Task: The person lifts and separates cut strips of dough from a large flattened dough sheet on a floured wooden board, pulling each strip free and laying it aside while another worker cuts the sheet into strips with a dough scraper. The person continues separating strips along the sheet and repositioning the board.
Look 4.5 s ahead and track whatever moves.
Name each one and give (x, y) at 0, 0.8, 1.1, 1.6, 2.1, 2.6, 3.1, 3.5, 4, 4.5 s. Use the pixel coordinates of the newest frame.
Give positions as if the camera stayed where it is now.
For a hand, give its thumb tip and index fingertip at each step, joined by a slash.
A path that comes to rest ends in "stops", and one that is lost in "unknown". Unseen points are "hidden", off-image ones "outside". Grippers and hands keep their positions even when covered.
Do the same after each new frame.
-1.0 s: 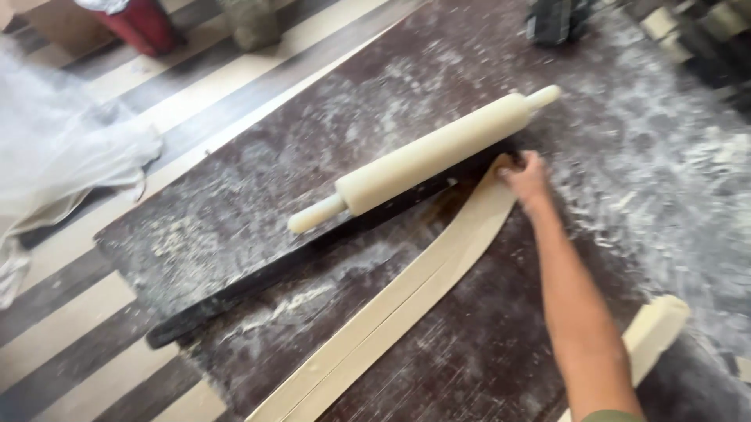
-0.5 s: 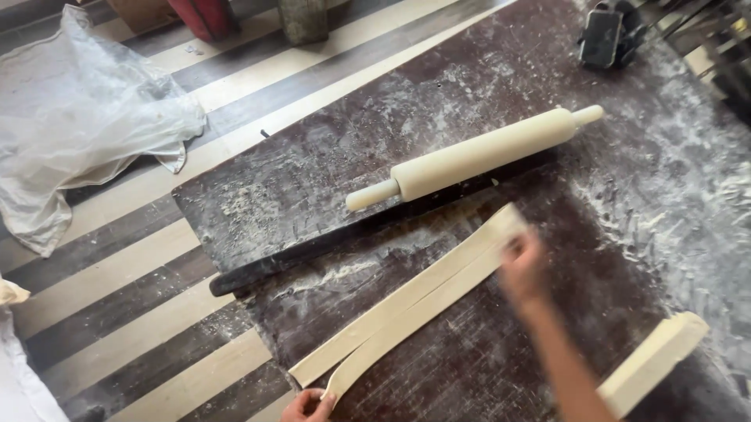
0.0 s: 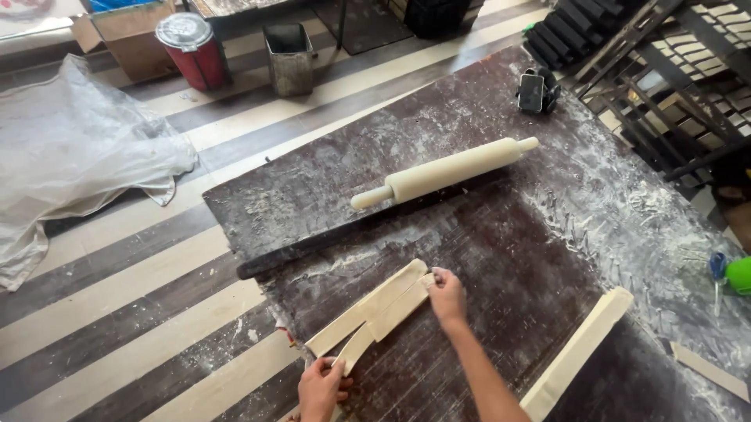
long pale dough strip: (387, 319) outside outside (536, 369) (551, 389) (564, 375) (564, 375) (564, 375) (564, 375) hidden
long pale dough strip: (366, 308) (366, 308) (366, 308) (366, 308) (366, 308) (366, 308) (381, 297) outside outside (561, 371)
left hand: (341, 361)/(341, 364) outside outside unknown
right hand: (424, 278)/(432, 269) (541, 396)/(542, 384) (574, 406)/(571, 396) (628, 282)/(628, 285) (546, 418)/(555, 408) (457, 341)/(455, 329) (427, 273)/(432, 270) (541, 401)/(547, 387) (580, 408)/(586, 396) (629, 300)/(629, 298)

